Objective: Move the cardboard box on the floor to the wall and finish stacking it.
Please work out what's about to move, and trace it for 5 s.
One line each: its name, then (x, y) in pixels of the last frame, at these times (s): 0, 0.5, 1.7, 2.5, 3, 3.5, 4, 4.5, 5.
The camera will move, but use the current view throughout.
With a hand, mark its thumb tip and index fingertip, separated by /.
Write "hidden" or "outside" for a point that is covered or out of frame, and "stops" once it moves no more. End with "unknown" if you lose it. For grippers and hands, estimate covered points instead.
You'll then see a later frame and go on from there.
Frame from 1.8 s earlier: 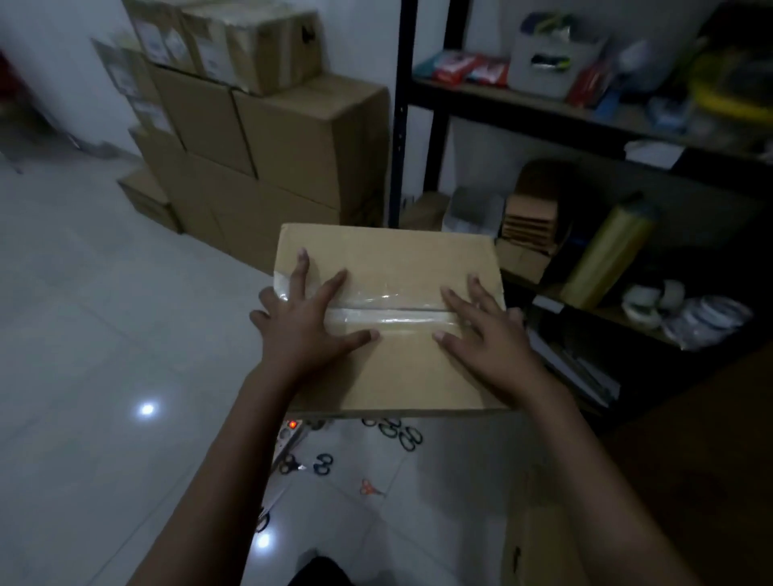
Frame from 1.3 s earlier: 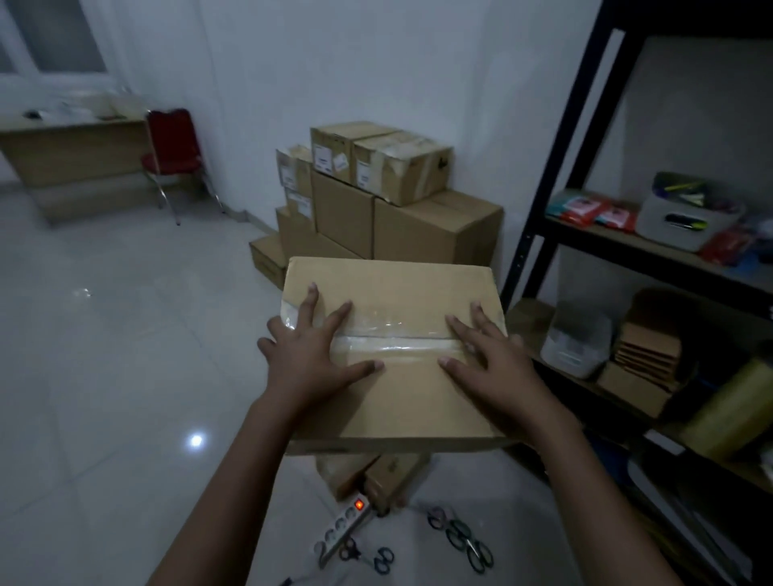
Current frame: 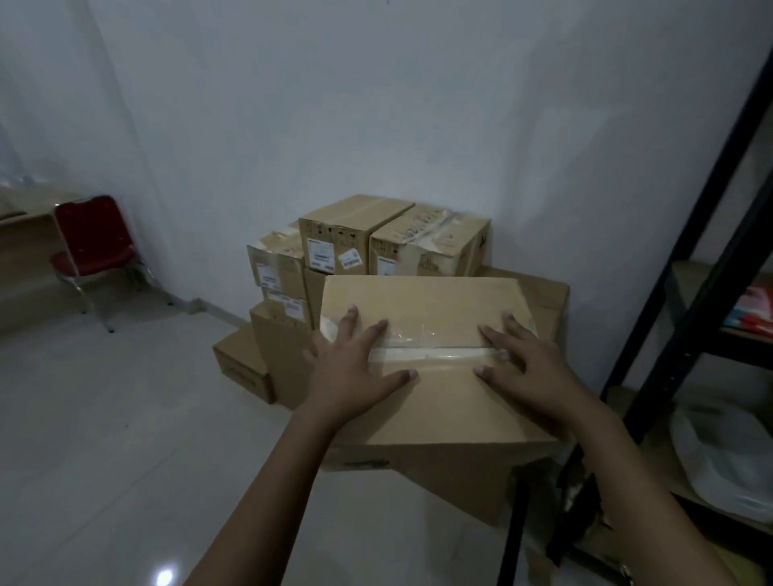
cardboard box with white tape and labels: (429, 366) (462, 340) (512, 313) (512, 306) (518, 283) (513, 271) (513, 270) (513, 266) (517, 281)
left hand: (415, 370)/(386, 316) (431, 326)/(422, 293) (519, 325)/(515, 293) (505, 311)/(522, 276) (526, 296)/(528, 261) (532, 281)/(526, 251) (532, 277)/(525, 248) (523, 286)/(534, 254) (557, 371)/(590, 340)
right hand: (477, 366)/(481, 323) (489, 323)/(498, 295) (540, 263)/(537, 250) (541, 259)/(545, 255) (515, 291)/(536, 264) (537, 295)/(535, 258) (538, 293)/(534, 257) (536, 292)/(548, 257) (568, 383)/(605, 345)

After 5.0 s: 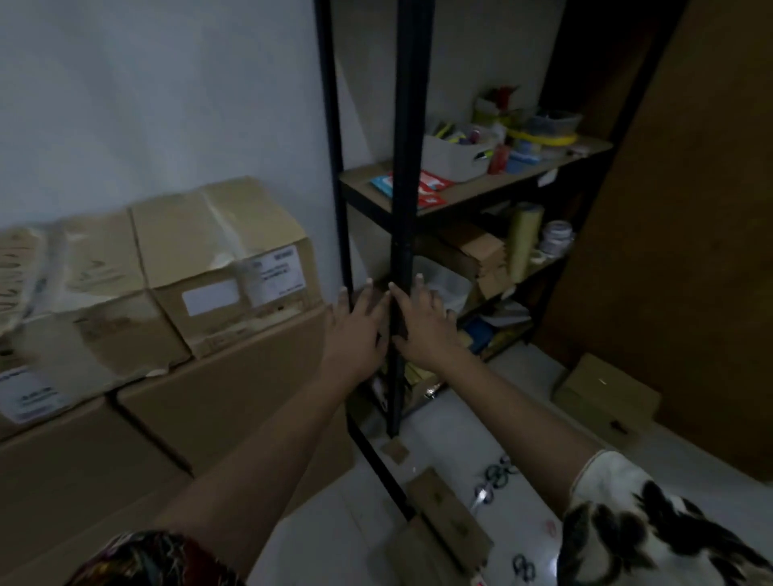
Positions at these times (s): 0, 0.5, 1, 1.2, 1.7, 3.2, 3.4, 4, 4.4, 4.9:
plain cardboard box with black mark: (606, 399) (606, 399) (606, 399) (606, 399) (606, 399) (606, 399) (606, 399) (606, 399) (607, 401) (603, 373)
left hand: (384, 333)/(386, 286) (491, 482)/(495, 425) (550, 560)/(552, 495) (605, 556)/(611, 492) outside (679, 357)/(674, 335) (650, 374)/(642, 360) (602, 388)/(597, 372) (603, 397)/(599, 376) (607, 369)/(592, 346)
right hand: (394, 334)/(394, 281) (506, 473)/(524, 409) (562, 567)/(578, 494) (622, 571)/(638, 499) outside (709, 377)/(715, 361) (678, 391)/(685, 376) (629, 410)/(636, 398) (620, 413)/(629, 402) (631, 376)/(628, 375)

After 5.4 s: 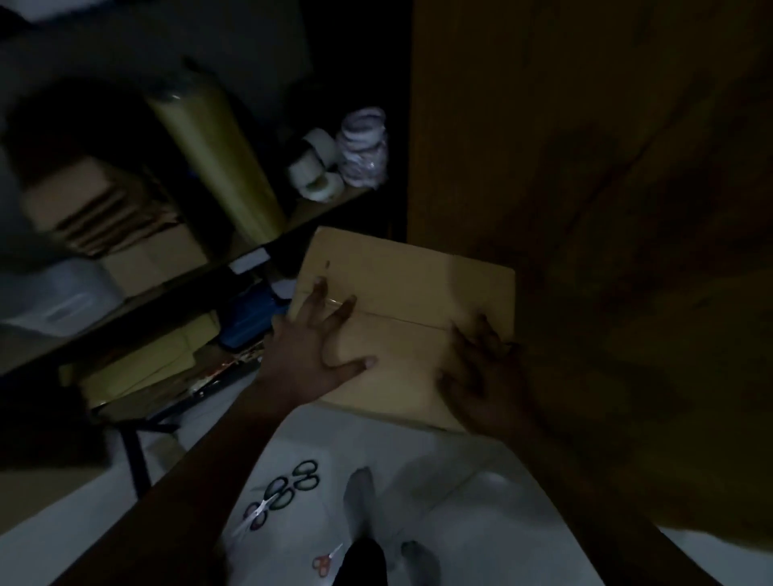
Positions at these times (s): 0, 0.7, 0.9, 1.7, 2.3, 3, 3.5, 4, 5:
plain cardboard box with black mark: (399, 326) outside hidden hidden hidden hidden hidden hidden hidden

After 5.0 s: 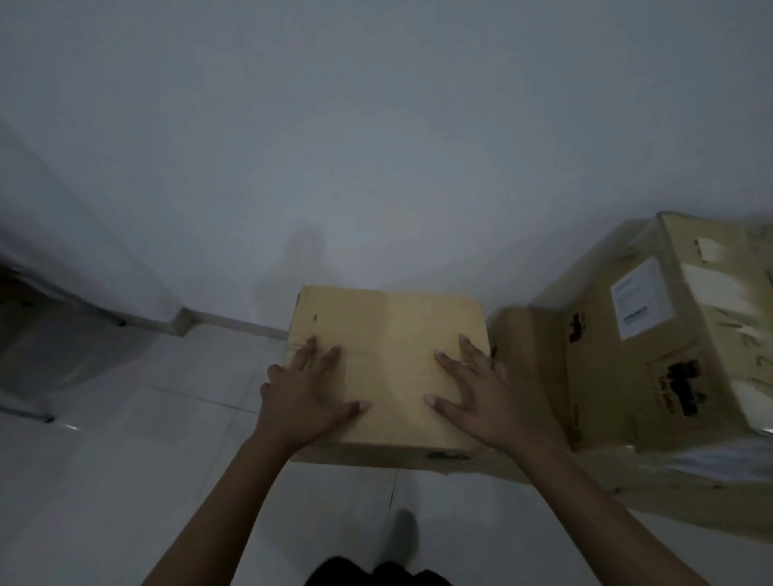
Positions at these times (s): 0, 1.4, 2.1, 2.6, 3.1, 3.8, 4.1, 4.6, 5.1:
plain cardboard box with black mark: (386, 372) (406, 372) (418, 368) (417, 364) (423, 363) (423, 363) hidden hidden hidden
left hand: (366, 403)/(335, 338) (374, 415)/(383, 368) (394, 404)/(399, 363) (399, 401)/(401, 361) (476, 337)/(480, 304) outside outside outside outside
right hand: (430, 393)/(438, 348) (423, 397)/(437, 369) (421, 428)/(423, 374) (420, 409)/(425, 370) (485, 335)/(517, 312) outside outside outside outside

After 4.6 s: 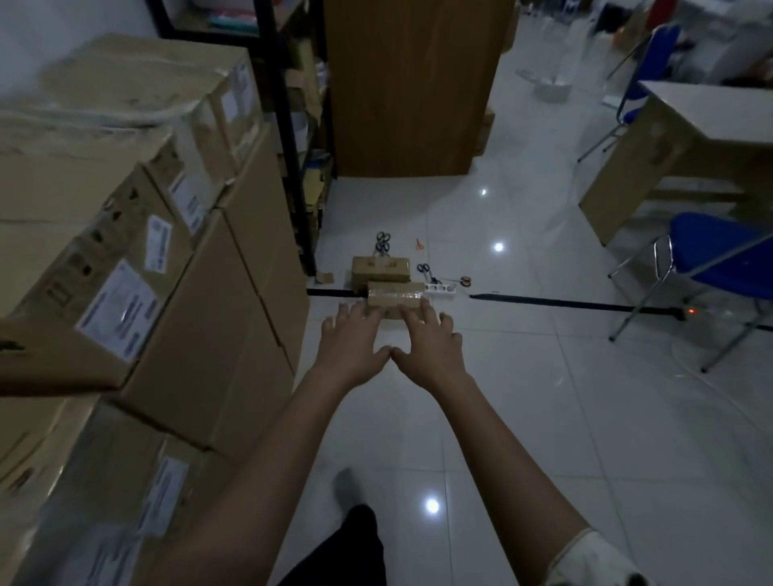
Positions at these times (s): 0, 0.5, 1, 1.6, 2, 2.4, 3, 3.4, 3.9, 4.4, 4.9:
small narrow box with clear tape: (396, 298) (396, 298) (396, 298) (396, 298) (396, 298) (395, 299) (397, 277) (403, 226) (399, 149) (369, 101) (339, 186)
left hand: (391, 342)/(381, 303) (396, 249)/(393, 228) (409, 214)/(410, 198) (395, 252)/(395, 243) (391, 289)/(387, 277) (391, 301)/(386, 286) (385, 282)/(388, 259) (390, 235)/(392, 205) (392, 159)/(390, 118) (371, 122)/(355, 71) (367, 230)/(327, 160)
right hand: (391, 345)/(403, 302) (413, 257)/(423, 230) (418, 217)/(424, 197) (408, 258)/(414, 246) (407, 286)/(411, 272) (405, 301)/(409, 286) (408, 286)/(412, 263) (419, 232)/(419, 208) (422, 164)/(421, 124) (407, 117)/(391, 64) (402, 197)/(362, 132)

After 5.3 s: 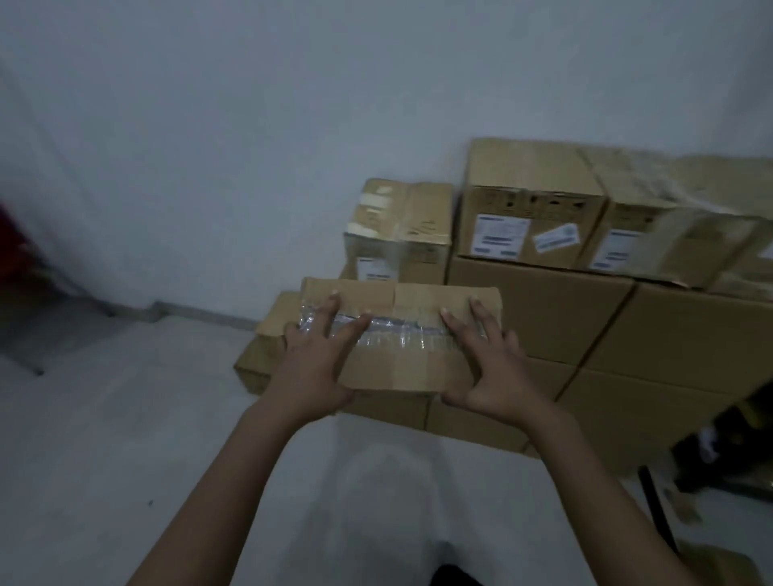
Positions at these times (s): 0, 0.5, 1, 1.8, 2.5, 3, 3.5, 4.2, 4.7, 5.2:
small narrow box with clear tape: (399, 335) (240, 322) (208, 265) (228, 282) (265, 303) (278, 299) (284, 297) (296, 298) stops
left hand: (358, 388)/(370, 306) (224, 378)/(210, 309) (194, 314)/(186, 263) (224, 318)/(223, 286) (267, 336)/(258, 314) (282, 330)/(269, 311) (253, 336)/(269, 313) (272, 341)/(290, 316) (278, 339)/(298, 318) (279, 336)/(296, 315)
right hand: (436, 401)/(445, 308) (287, 362)/(282, 292) (236, 285)/(243, 248) (255, 295)/(262, 277) (286, 315)/(285, 295) (287, 312)/(285, 297) (264, 326)/(283, 307) (291, 338)/(295, 308) (299, 334)/(301, 307) (298, 332)/(301, 308)

